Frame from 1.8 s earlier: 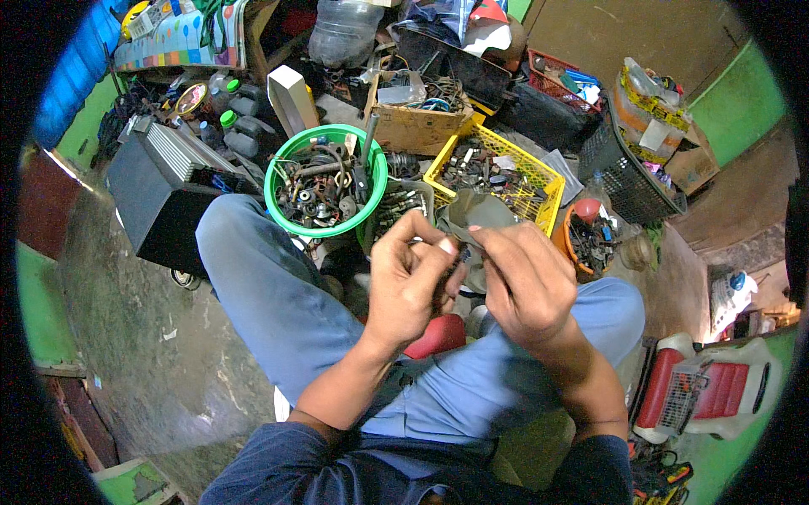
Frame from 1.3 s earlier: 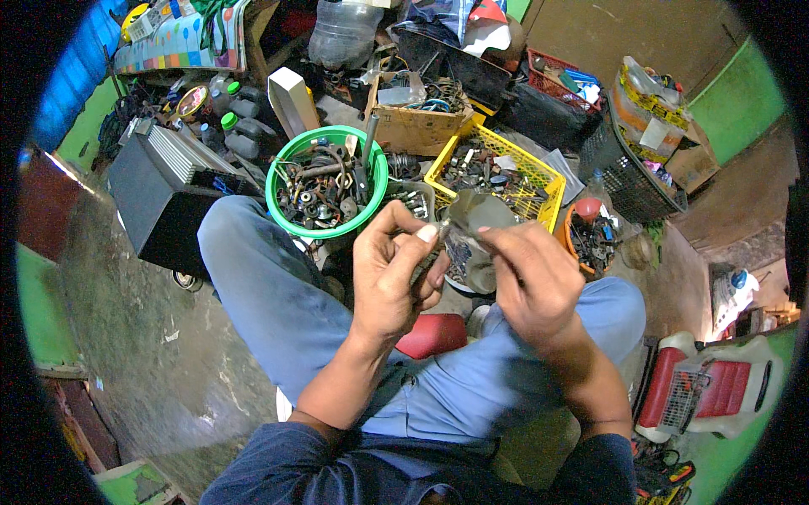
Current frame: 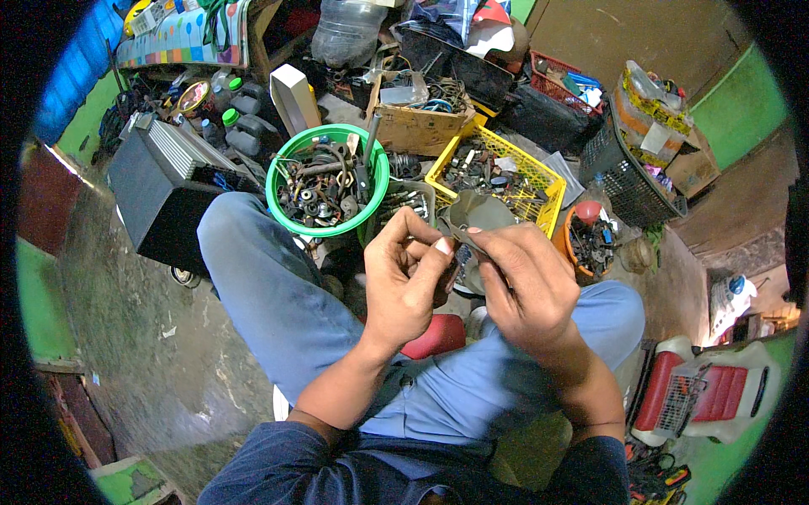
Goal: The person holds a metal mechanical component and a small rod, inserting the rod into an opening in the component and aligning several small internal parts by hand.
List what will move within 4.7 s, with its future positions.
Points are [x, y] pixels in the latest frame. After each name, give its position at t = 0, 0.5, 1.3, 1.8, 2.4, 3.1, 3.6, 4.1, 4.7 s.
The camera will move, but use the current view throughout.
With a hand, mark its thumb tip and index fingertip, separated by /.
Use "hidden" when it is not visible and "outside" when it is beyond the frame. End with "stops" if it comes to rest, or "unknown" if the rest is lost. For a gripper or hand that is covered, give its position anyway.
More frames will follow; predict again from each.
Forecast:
dark gray piece of sandpaper: [471, 241] [463, 237] [460, 237] [463, 238] [501, 230] [490, 236] [487, 237] [482, 244] [474, 244]
right hand: [489, 255]/[484, 230] [493, 255]/[483, 229] [493, 258]/[483, 230] [496, 262]/[485, 232] [504, 242]/[512, 226] [491, 249]/[500, 234] [491, 249]/[497, 236] [492, 255]/[492, 237] [495, 256]/[488, 231]

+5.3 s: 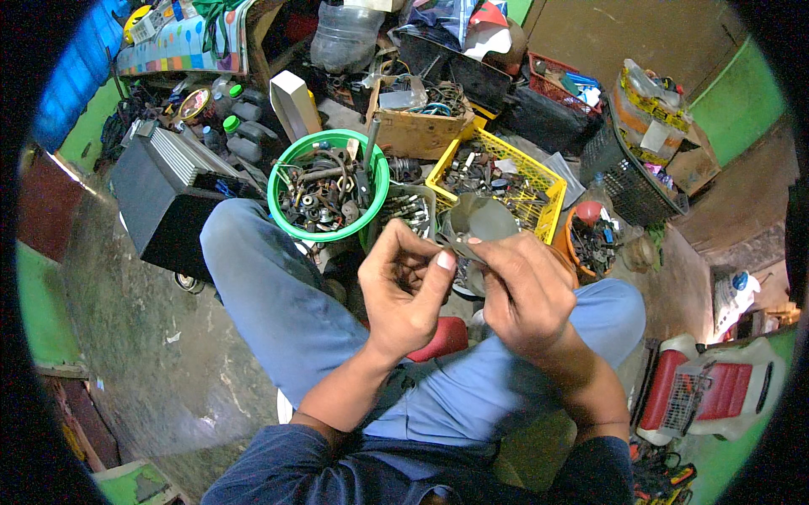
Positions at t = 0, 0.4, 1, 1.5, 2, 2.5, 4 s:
small metal spark plug: [447, 260] [450, 256] [430, 255] [426, 250] [430, 255] [438, 258] [449, 259]
dark gray piece of sandpaper: [466, 251] [478, 239] [492, 227] [499, 230] [500, 218] [490, 235] [471, 242]
left hand: [452, 252]/[430, 261] [449, 245]/[432, 252] [425, 228]/[418, 233] [425, 217]/[421, 223] [434, 226]/[426, 229] [437, 231]/[433, 234] [452, 241]/[440, 249]
right hand: [493, 264]/[482, 239] [497, 249]/[494, 227] [508, 239]/[504, 213] [520, 246]/[512, 216] [492, 235]/[503, 199] [484, 244]/[491, 235] [488, 260]/[484, 234]

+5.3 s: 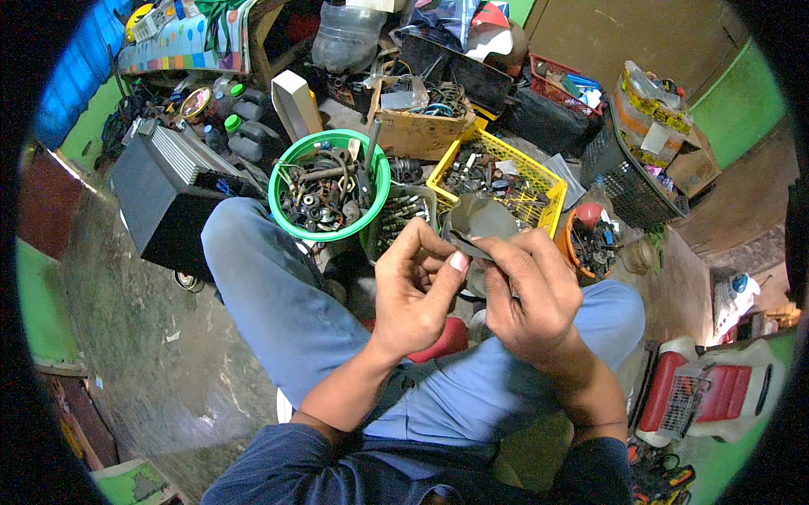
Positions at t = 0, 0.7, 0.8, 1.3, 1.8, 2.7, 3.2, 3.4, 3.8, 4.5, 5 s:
small metal spark plug: [456, 263] [433, 261] [434, 262] [438, 262] [447, 261] [399, 224] [405, 179] [404, 183] [402, 183] [413, 189] [419, 191]
dark gray piece of sandpaper: [471, 247] [502, 233] [493, 239] [482, 247] [474, 247] [474, 202] [457, 150] [450, 153] [449, 165] [454, 172] [452, 183]
left hand: [459, 250]/[444, 255] [431, 236]/[418, 242] [431, 237]/[418, 242] [433, 235]/[425, 243] [448, 241]/[437, 251] [405, 199]/[406, 205] [405, 146]/[414, 160] [400, 151]/[411, 167] [398, 155]/[409, 166] [411, 160]/[418, 174] [418, 163]/[416, 182]
right hand: [491, 261]/[486, 238] [504, 240]/[506, 222] [496, 244]/[497, 227] [489, 255]/[486, 234] [493, 262]/[485, 235] [481, 213]/[481, 191] [456, 158]/[463, 134] [448, 164]/[455, 138] [449, 175]/[456, 155] [458, 181]/[459, 163] [462, 201]/[458, 172]

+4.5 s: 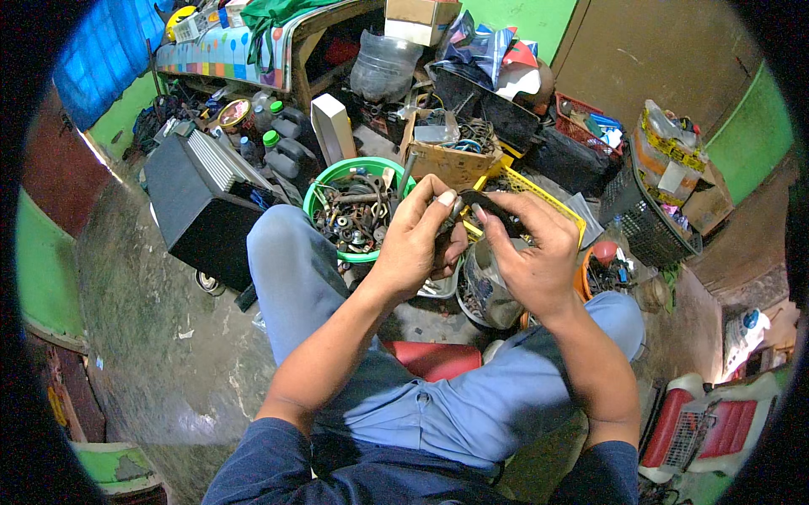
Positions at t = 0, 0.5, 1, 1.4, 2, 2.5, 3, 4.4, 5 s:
small metal spark plug: [449, 220] [453, 221] [463, 227] stops
dark gray piece of sandpaper: [487, 207] [484, 217] [484, 218] [483, 222] [487, 222] [515, 215] [502, 230] [493, 234] [502, 235]
left hand: [449, 193]/[453, 206] [454, 196]/[451, 213] [464, 209]/[460, 220] [471, 212]/[465, 225] [470, 211]/[464, 226] [461, 204]/[458, 221] [463, 207]/[459, 222] stops
right hand: [489, 215]/[492, 199] [491, 233]/[491, 208] [493, 237]/[494, 212] [492, 237]/[494, 214] [495, 240]/[495, 217] [510, 216]/[519, 206] [500, 235]/[504, 221] stops

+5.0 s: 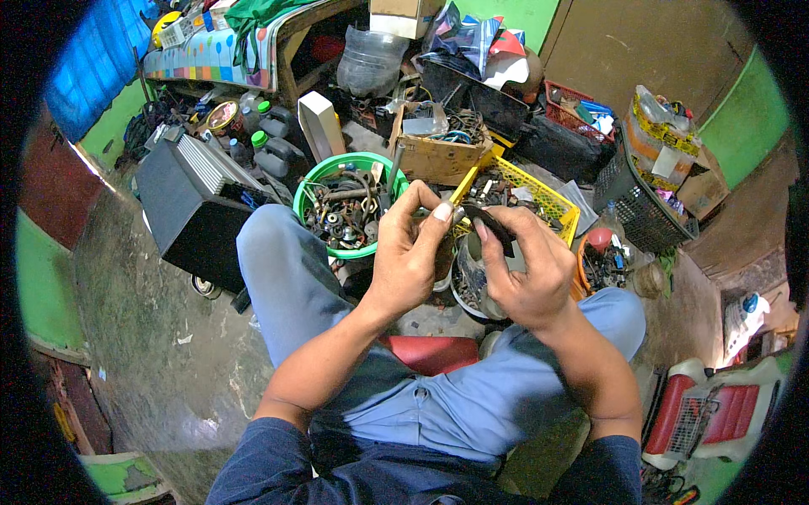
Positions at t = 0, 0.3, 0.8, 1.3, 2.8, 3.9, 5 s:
dark gray piece of sandpaper: [489, 225] [489, 223] [478, 224] [475, 221] [484, 217] [470, 218] [482, 221]

